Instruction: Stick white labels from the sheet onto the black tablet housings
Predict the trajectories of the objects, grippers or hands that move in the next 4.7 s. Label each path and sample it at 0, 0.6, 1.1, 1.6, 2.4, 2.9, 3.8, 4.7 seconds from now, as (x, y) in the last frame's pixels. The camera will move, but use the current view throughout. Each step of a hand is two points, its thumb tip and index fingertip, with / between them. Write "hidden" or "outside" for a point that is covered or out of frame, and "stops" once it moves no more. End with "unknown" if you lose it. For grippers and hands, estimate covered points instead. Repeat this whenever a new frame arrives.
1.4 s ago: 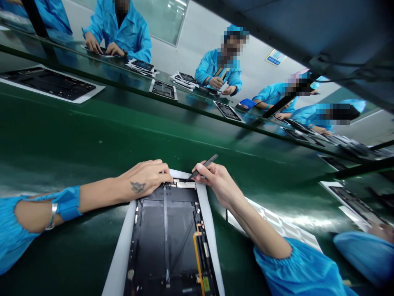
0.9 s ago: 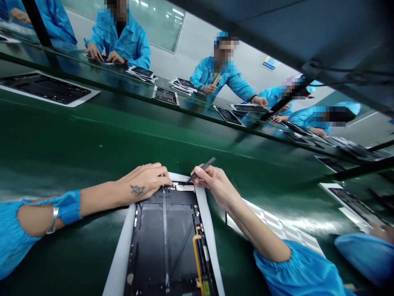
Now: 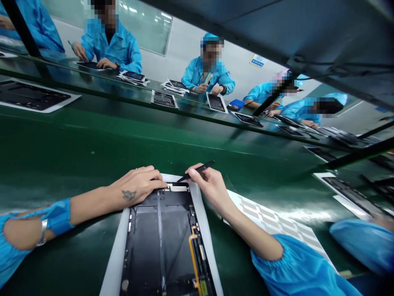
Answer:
black tweezers: (196, 171) (190, 179) (190, 187) (191, 188) (208, 176) (208, 177) (170, 190) (188, 202)
black tablet housing on white liner: (163, 244) (162, 236) (163, 238) (163, 242) (164, 242) (164, 241) (162, 255) (164, 248)
right hand: (188, 170)/(187, 176) (179, 180)/(176, 184) (179, 187)/(174, 188) (179, 188)/(174, 190) (200, 173)/(199, 180) (198, 174)/(196, 181) (175, 187)/(174, 192) (187, 200)/(179, 197)

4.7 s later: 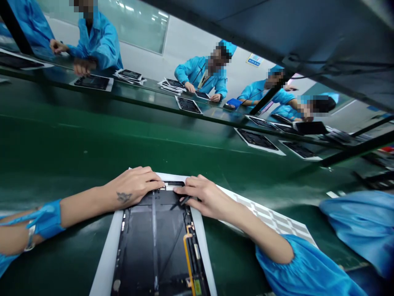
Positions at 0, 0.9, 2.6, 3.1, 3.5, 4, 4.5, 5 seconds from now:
black tweezers: (183, 200) (174, 189) hidden hidden hidden (187, 188) (186, 189) (209, 125)
black tablet housing on white liner: (157, 244) (157, 250) (112, 115) stops
black tablet housing on white liner: (259, 141) (259, 141) (259, 141) (259, 141) (259, 141) (259, 141) (259, 141) (234, 131)
left hand: (148, 184)/(163, 187) (150, 181)/(159, 186) (168, 178)/(174, 163) (168, 177)/(175, 163) (169, 177)/(175, 164) (166, 173)/(172, 163) stops
right hand: (183, 197)/(175, 194) (177, 188)/(166, 187) unknown

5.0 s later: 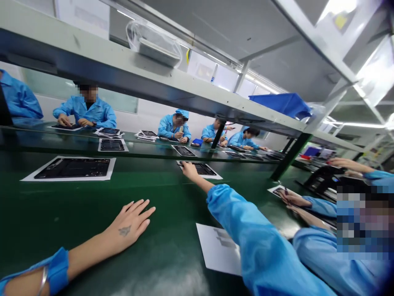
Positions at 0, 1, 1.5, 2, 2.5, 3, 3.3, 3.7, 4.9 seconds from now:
black tweezers: (182, 166) (192, 179) (208, 198) (268, 229) (244, 227) (240, 226) (243, 226) (247, 213) (170, 214)
black tablet housing on white liner: (201, 169) (189, 169) (151, 218) (145, 256) outside outside outside outside outside
small white label: hidden hidden hidden hidden hidden hidden hidden (231, 223) (156, 236)
left hand: (149, 220)/(155, 210) (147, 218)/(153, 204) (143, 232)/(154, 227) unknown
right hand: (179, 170)/(181, 166) (167, 171)/(169, 168) (194, 207)/(182, 208) (265, 224)/(252, 226) (238, 224)/(235, 231) (234, 224)/(233, 231) (235, 222)/(236, 230) (242, 208)/(238, 213) (162, 214)/(165, 223)

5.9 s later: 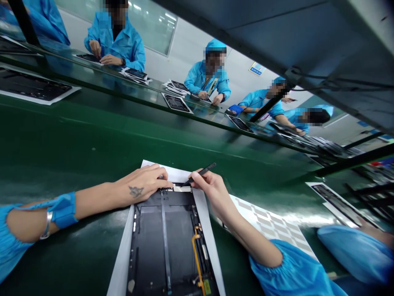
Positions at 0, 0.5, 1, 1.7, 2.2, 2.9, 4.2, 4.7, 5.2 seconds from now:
black tweezers: (201, 173) (193, 180) (193, 184) (209, 178) (209, 179) (215, 174) (188, 200) (192, 196) (192, 193)
left hand: (158, 184)/(172, 189) (159, 184)/(170, 188) (159, 184)/(169, 188) (162, 185)/(176, 191) (160, 185)/(174, 190) (170, 187)/(186, 187) (158, 189)/(171, 189) (158, 189)/(171, 189) (154, 178)/(169, 175)
right hand: (190, 172)/(190, 180) (184, 179)/(179, 184) (182, 184)/(177, 187) (201, 175)/(198, 183) (200, 175)/(197, 184) (207, 172)/(200, 175) (188, 195)/(178, 193) (188, 191)/(178, 191) (189, 187)/(185, 192)

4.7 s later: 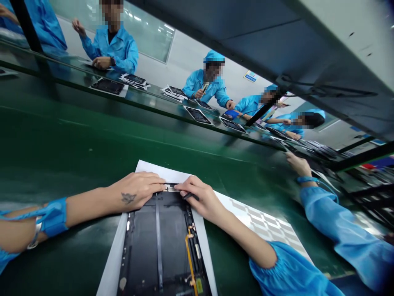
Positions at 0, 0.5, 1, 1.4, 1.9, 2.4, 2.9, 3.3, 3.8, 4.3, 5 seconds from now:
black tweezers: (187, 196) (187, 194) (207, 180) (208, 185) (188, 184) (190, 187) stops
black tablet housing on white liner: (161, 244) (183, 258) hidden (160, 114) (81, 73) stops
small white label: (172, 188) (173, 188) (183, 178) hidden hidden hidden hidden hidden hidden hidden hidden
left hand: (153, 189)/(166, 189) (150, 178)/(165, 175) (162, 162)/(156, 165) (129, 104)/(124, 99) (173, 180)/(181, 167) (179, 187)/(185, 179) stops
right hand: (183, 191)/(173, 191) (184, 188)/(181, 193) (203, 171)/(197, 179) (203, 174)/(198, 183) (186, 185)/(182, 186) (186, 188)/(181, 186) stops

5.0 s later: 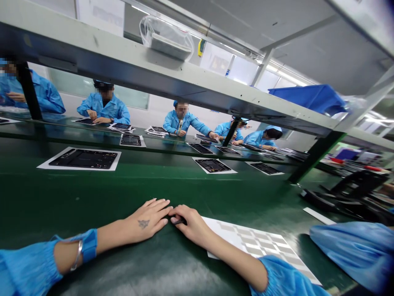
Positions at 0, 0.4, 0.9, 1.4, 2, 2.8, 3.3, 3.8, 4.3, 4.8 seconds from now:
black tweezers: (179, 220) (179, 220) (191, 172) hidden hidden (273, 233) (247, 217) (242, 213) (247, 210) (200, 201)
black tablet housing on white liner: (213, 165) (213, 165) (213, 165) (204, 162) (188, 165) (147, 278) (147, 271) (147, 271) (147, 271) (147, 293)
small white label: hidden hidden hidden hidden hidden hidden hidden (236, 227) (231, 216) (181, 220)
left hand: (165, 222)/(174, 211) (166, 222)/(173, 211) (167, 221)/(173, 211) (167, 221)/(174, 211) (158, 199)/(166, 188) outside (219, 241)/(229, 235) (220, 241)/(233, 239) (219, 244)/(232, 238) (140, 213)/(142, 214)
right hand: (176, 221)/(168, 220) (175, 221)/(168, 219) (191, 176)/(189, 175) (194, 168)/(196, 164) (176, 170)/(176, 168) (278, 214)/(259, 226) (243, 215)/(237, 218) (237, 211)/(235, 218) (245, 205)/(240, 211) (191, 200)/(187, 205)

